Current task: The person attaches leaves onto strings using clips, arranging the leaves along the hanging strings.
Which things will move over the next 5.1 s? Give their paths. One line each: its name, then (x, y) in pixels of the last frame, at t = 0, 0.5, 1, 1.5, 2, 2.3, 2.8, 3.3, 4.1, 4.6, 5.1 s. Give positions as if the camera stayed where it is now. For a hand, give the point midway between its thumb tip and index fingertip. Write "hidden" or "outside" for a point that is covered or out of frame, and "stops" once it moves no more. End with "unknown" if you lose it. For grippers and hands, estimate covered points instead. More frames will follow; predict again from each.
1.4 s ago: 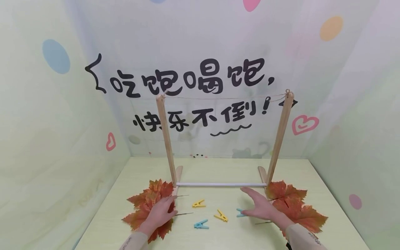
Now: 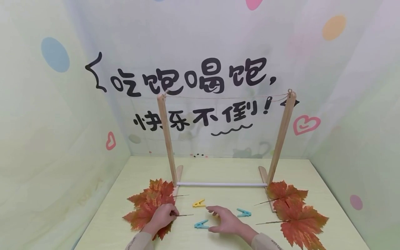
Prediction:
red-orange maple leaf: (147, 220) (147, 221) (145, 222) (147, 226) (153, 222) (157, 211) (162, 195) (171, 166) (182, 143) (186, 139) (186, 140)
blue plastic clip: (201, 225) (201, 225) (201, 225) (202, 226) (205, 220) (208, 209) (216, 191) (219, 183) (220, 174) (219, 143) (212, 124)
left hand: (172, 215) (172, 215) (170, 210) (168, 209) (166, 197) (168, 187) (172, 167) (176, 141) (178, 115) stops
right hand: (201, 217) (197, 221) (197, 224) (198, 225) (202, 217) (205, 208) (212, 189) (215, 182) (218, 172) (216, 142) (210, 123)

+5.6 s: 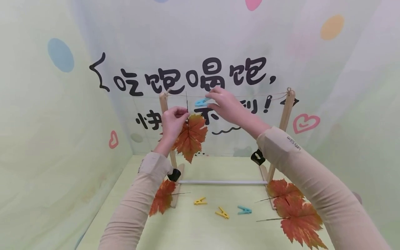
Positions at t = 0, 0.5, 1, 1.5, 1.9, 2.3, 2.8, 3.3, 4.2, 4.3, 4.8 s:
blue plastic clip: (202, 103) (197, 93) (193, 93) (191, 96) stops
left hand: (182, 112) (181, 111) (181, 111) (180, 111) (179, 111) (179, 111) (179, 111) (179, 113) (179, 134) (178, 139) (175, 163)
right hand: (200, 102) (195, 95) (191, 93) (188, 95) (187, 96) (187, 95) (189, 95) (193, 99) (203, 124) (204, 128) (212, 149)

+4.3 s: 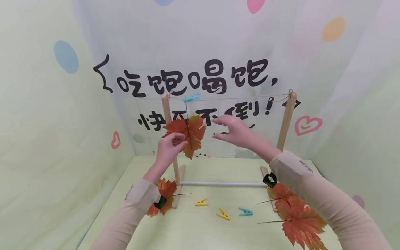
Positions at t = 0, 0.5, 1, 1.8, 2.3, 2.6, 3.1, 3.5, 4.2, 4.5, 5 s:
red-orange maple leaf: (160, 197) (160, 197) (160, 197) (160, 197) (159, 187) (160, 189) (165, 194) (165, 203) (161, 212) (162, 215) (171, 207)
yellow plastic clip: (201, 203) (201, 203) (201, 203) (201, 203) (201, 203) (201, 203) (201, 203) (201, 203) (203, 203) (205, 203) (212, 195)
left hand: (180, 139) (177, 164) (175, 184) (175, 193) (175, 195) (175, 191) (170, 192) (167, 198) (165, 202) (167, 200) (171, 194)
right hand: (206, 129) (214, 150) (221, 170) (218, 187) (216, 191) (213, 194) (207, 199) (203, 200) (201, 202) (203, 202) (209, 193)

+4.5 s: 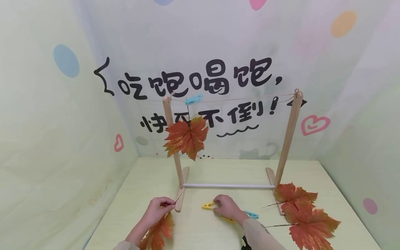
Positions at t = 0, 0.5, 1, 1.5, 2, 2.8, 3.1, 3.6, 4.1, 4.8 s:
red-orange maple leaf: (158, 232) (167, 224) (185, 205) (201, 185) (214, 164) (217, 145) (217, 142) (214, 140) stops
yellow plastic clip: (209, 206) (215, 199) (222, 183) (230, 161) (235, 139) (230, 120) (228, 112) (224, 103) (221, 100) (220, 99)
left hand: (170, 204) (174, 197) (184, 182) (198, 163) (210, 141) (211, 120) (210, 117) (208, 115) stops
right hand: (207, 205) (213, 196) (219, 181) (229, 160) (235, 139) (230, 119) (227, 112) (223, 102) (220, 97) (218, 96)

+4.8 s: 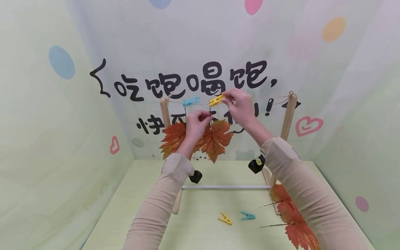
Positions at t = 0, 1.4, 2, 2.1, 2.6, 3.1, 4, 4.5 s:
red-orange maple leaf: (212, 139) (210, 137) (209, 141) (207, 143) (203, 141) stops
left hand: (205, 115) (205, 116) (204, 116) (203, 116) (201, 120) (213, 136) (234, 166) (249, 182)
right hand: (215, 97) (213, 96) (218, 97) (219, 98) (228, 111) (241, 128) (264, 160) (273, 170)

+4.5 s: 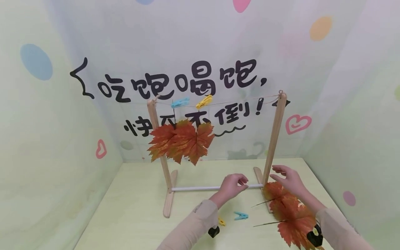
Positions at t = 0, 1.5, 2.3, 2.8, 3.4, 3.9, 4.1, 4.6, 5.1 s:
red-orange maple leaf: (296, 224) (296, 224) (297, 228) (296, 232) (297, 235) (286, 230) (281, 228) (265, 227) (247, 210)
left hand: (241, 183) (259, 219) (256, 225) (255, 224) (257, 217) (253, 203) (250, 198) (244, 189) (237, 178)
right hand: (264, 170) (267, 187) (269, 190) (270, 190) (274, 184) (276, 176) (274, 173) (267, 170) (261, 169)

